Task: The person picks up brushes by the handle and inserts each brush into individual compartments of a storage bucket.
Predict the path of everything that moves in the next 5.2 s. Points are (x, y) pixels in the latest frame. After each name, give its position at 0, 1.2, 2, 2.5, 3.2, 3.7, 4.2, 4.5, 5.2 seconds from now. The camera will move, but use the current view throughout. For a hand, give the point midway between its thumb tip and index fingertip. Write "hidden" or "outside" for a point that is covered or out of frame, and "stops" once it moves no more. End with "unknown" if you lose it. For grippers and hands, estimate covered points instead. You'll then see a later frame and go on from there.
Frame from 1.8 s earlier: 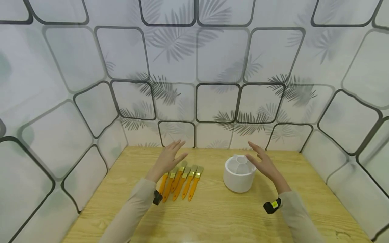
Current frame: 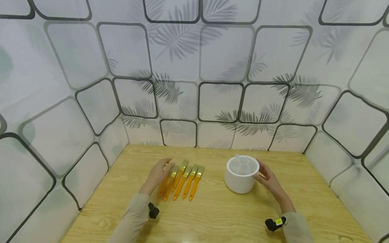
orange-handled paintbrush: (163, 186) (163, 186) (165, 178) (166, 177) (165, 174) (165, 168) (168, 165) (169, 165) (173, 164)
left hand: (173, 161) (166, 172) (166, 177) (166, 179) (164, 175) (166, 169) (168, 167) (169, 165) (174, 164)
right hand: (255, 167) (253, 173) stops

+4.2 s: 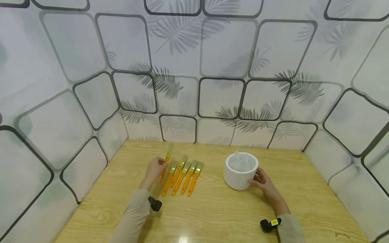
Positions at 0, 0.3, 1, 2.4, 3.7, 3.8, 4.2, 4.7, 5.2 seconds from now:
orange-handled paintbrush: (167, 162) (168, 161) (172, 160) (185, 155) (197, 155) (198, 155) (202, 154) (207, 152) (212, 151)
left hand: (167, 163) (168, 162) (173, 160) (186, 156) (198, 156) (199, 156) (203, 155) (208, 153) (212, 152)

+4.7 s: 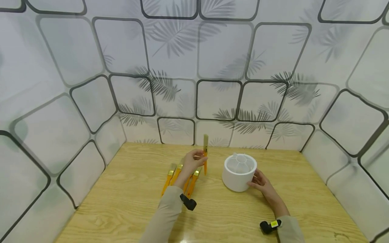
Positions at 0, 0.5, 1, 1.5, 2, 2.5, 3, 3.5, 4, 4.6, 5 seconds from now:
orange-handled paintbrush: (205, 154) (210, 153) (213, 151) (216, 149) (220, 149) (225, 148) (226, 148) (228, 147) (232, 150) (234, 160) (234, 160)
left hand: (206, 155) (210, 154) (213, 152) (217, 151) (221, 150) (225, 150) (226, 149) (228, 150) (232, 152) (231, 153) (227, 154)

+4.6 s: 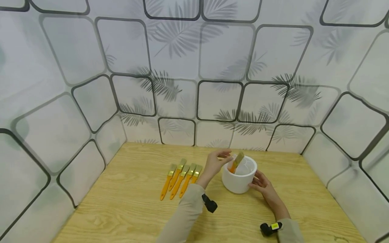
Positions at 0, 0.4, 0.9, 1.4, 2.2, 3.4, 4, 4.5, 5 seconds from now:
left hand: (231, 154) (228, 155) (222, 156) (214, 155) (205, 157) (191, 161) (185, 162) (180, 164) (177, 167)

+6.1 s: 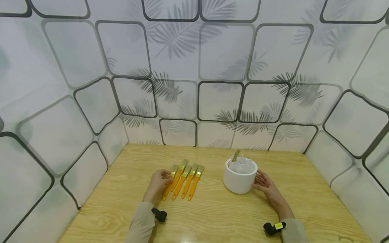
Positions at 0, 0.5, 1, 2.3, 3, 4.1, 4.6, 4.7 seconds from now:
orange-handled paintbrush: (170, 183) (170, 182) (170, 182) (169, 180) (168, 177) (169, 170) (173, 169) (173, 168)
left hand: (172, 177) (170, 179) (171, 181) (170, 182) (169, 177) (170, 170) (174, 168) (174, 167)

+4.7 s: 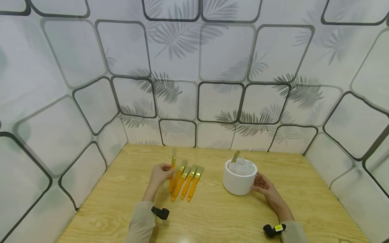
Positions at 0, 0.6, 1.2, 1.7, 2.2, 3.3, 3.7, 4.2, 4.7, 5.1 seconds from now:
orange-handled paintbrush: (173, 169) (179, 168) (186, 168) (188, 168) (193, 168) (201, 168) (203, 168) (207, 166) (209, 162) (212, 158)
left hand: (174, 168) (180, 168) (186, 169) (189, 169) (193, 169) (201, 168) (204, 168) (207, 167) (210, 162) (213, 159)

